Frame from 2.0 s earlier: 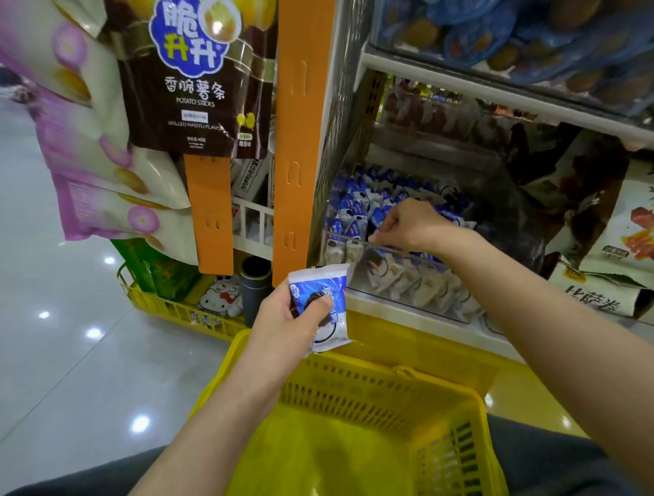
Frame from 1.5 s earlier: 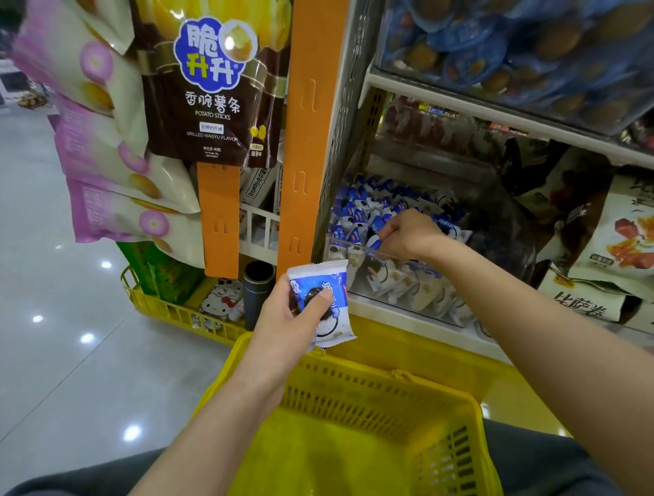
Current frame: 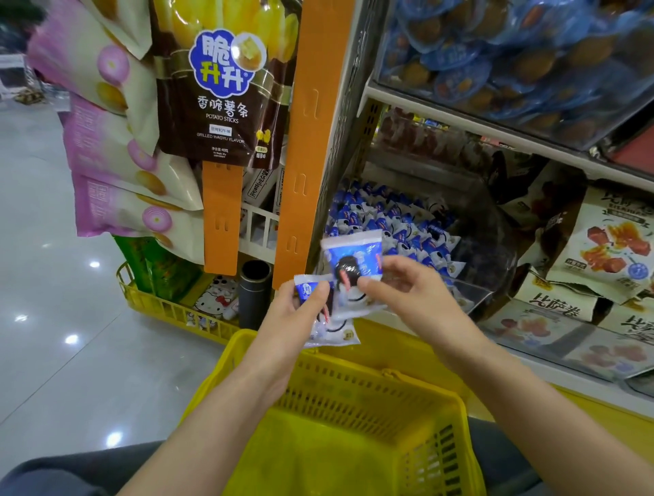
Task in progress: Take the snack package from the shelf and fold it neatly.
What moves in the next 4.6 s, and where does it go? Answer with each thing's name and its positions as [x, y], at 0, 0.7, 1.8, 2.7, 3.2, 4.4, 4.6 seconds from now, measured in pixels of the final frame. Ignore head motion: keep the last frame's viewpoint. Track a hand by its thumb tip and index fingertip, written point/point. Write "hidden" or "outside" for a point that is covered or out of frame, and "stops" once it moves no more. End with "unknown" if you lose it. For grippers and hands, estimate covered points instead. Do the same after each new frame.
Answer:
blue and white cookie packet: [355, 273] [375, 248] [369, 261] stops
blue and white cookie packet: [323, 312] [317, 291] [354, 346] [354, 321] [356, 357] [357, 330] [354, 334]
left hand: [329, 281]/[331, 280] [322, 280]/[319, 271] [347, 305]/[348, 324] [331, 303]/[336, 302] [351, 317]/[356, 333] [367, 325]/[366, 318] [356, 323]/[361, 314]
right hand: [357, 278]/[358, 267] [370, 246]/[387, 252] [355, 320]/[354, 325] [367, 340]/[369, 320] [348, 332]/[352, 327] [357, 318]/[356, 301] [363, 318]/[352, 302]

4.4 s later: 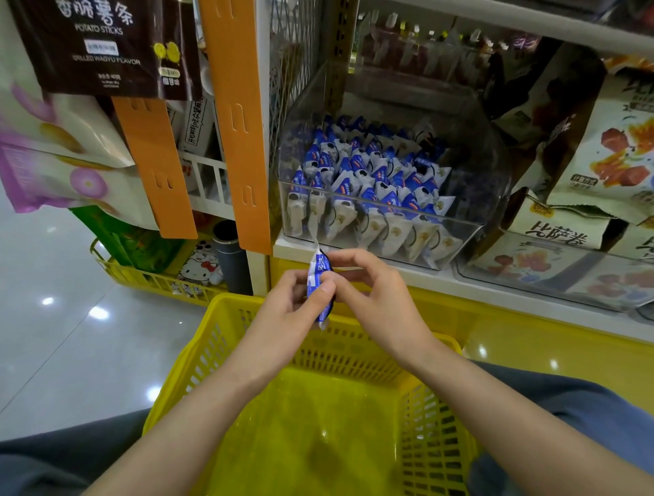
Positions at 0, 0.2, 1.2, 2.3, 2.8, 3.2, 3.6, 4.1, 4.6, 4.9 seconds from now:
blue and white cookie packet: [320, 286] [318, 290] [311, 295] [303, 273] [287, 251] [283, 245] [280, 235] [294, 238] [313, 278] [334, 233]
blue and white cookie packet: [370, 218] [370, 218] [370, 218] [370, 218] [370, 218] [367, 213] [376, 153] [322, 270] [301, 295] [292, 278]
left hand: [332, 279]/[334, 271] [322, 278]/[328, 267] [303, 273]/[297, 269] [305, 267]/[310, 249] [292, 245]/[293, 228] [289, 239]/[281, 218] [284, 231]/[275, 211] [276, 231]/[289, 214] [308, 264]/[310, 242] [310, 261]/[311, 239]
right hand: [322, 272]/[318, 253] [330, 271]/[316, 255] [330, 292]/[312, 273] [324, 280]/[310, 270] [364, 183]/[367, 180] [355, 198]/[373, 199] [392, 121]/[394, 120] [335, 224]/[330, 227] [315, 230]/[308, 252] [337, 212]/[329, 221]

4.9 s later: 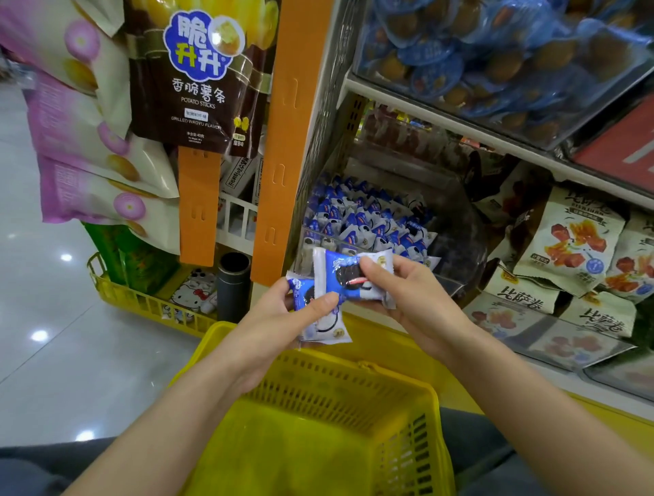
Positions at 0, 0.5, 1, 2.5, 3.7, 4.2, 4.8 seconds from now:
blue and white cookie packet: [354, 276] [351, 296] [385, 240] [367, 265] stops
blue and white cookie packet: [317, 310] [297, 295] [299, 296] [305, 301] [323, 349] [323, 310] [326, 339]
left hand: [338, 297]/[330, 279] [308, 273]/[305, 270] [296, 273]/[299, 276] [299, 274]/[302, 279] [322, 300]/[320, 317] [306, 288]/[317, 289] [318, 302]/[323, 318]
right hand: [357, 260]/[347, 266] [351, 294]/[343, 289] [380, 233]/[390, 228] [363, 217]/[362, 213] [327, 310]/[328, 318] [329, 332]/[326, 317] [323, 315]/[323, 313]

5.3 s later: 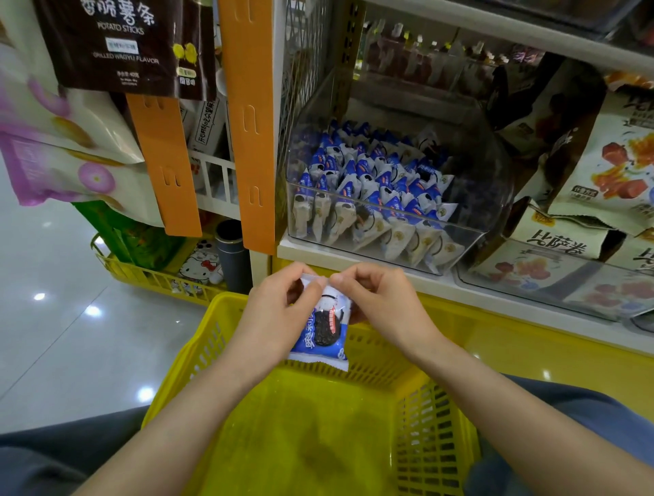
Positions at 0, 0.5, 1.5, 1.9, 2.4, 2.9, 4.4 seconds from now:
blue and white cookie packet: [322, 323] [324, 279] [319, 271] [324, 269] [323, 285] [316, 291] [312, 264]
left hand: [325, 275]/[323, 295] [313, 274]/[293, 267] [304, 263]/[315, 246] [337, 282]/[322, 254] [309, 277]/[318, 271] [298, 264]/[301, 289] [309, 249]/[313, 243]
right hand: [326, 277]/[328, 293] [346, 261]/[345, 267] [325, 276]/[321, 260] [335, 270]/[334, 268] [319, 285]/[321, 261] [312, 292]/[315, 264] [407, 168]/[400, 161]

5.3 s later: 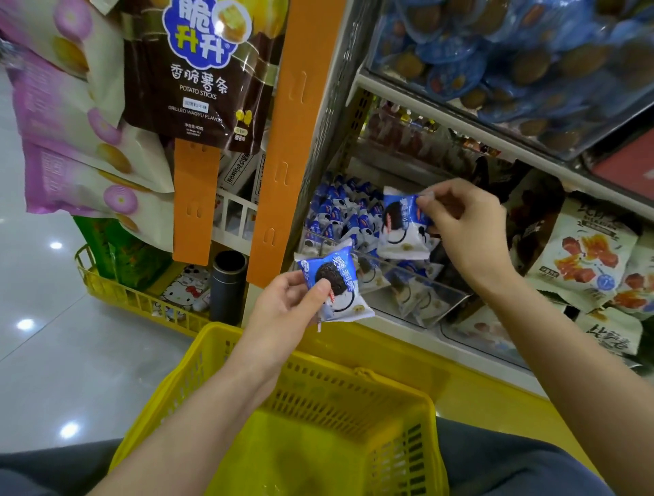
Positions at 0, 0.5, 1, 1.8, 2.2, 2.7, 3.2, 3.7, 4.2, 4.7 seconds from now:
blue and white cookie packet: [334, 283] [339, 284] [346, 302] [406, 264] [400, 274] [408, 281] stops
blue and white cookie packet: [404, 225] [345, 320] [310, 302] [314, 302] [315, 301] [314, 303] [330, 330] [331, 349] [344, 307] [337, 348]
left hand: [327, 281]/[321, 267] [326, 284]/[335, 280] [341, 289]/[333, 285] [313, 284]/[311, 277] [314, 281]/[315, 276] [314, 282]/[317, 277] [330, 311]/[333, 299] [327, 311]/[328, 326] [315, 305]/[319, 303] [328, 312]/[330, 324]
right hand: [422, 193]/[418, 196] [368, 266]/[363, 268] [353, 299]/[356, 286] [406, 258]/[411, 263] [378, 261]/[379, 263] [381, 233]/[384, 239] [343, 302]/[338, 313] [334, 323]/[332, 319] [357, 315]/[360, 309] [338, 320]/[335, 319]

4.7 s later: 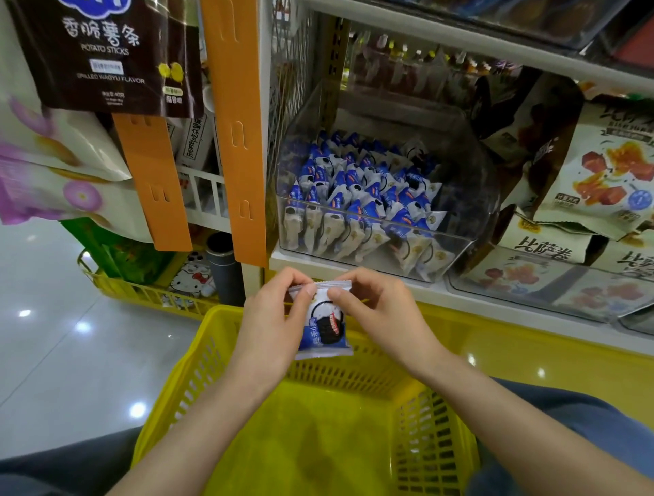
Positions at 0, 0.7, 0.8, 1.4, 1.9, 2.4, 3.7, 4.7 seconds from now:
blue and white cookie packet: [322, 320] [340, 278] [331, 271] [329, 278] [334, 286] [322, 301] [321, 320] [311, 269]
left hand: [314, 281]/[317, 294] [307, 279]/[318, 291] [298, 267]/[328, 285] [316, 273]/[310, 257] [325, 296]/[328, 272] [307, 288]/[316, 269] [318, 277]/[334, 288] [312, 258]/[316, 249]
right hand: [326, 289]/[323, 289] [357, 255]/[357, 258] [349, 264]/[346, 265] [335, 278]/[323, 277] [331, 284]/[339, 286] [310, 311]/[332, 302] [328, 292]/[330, 292] [394, 189]/[391, 179]

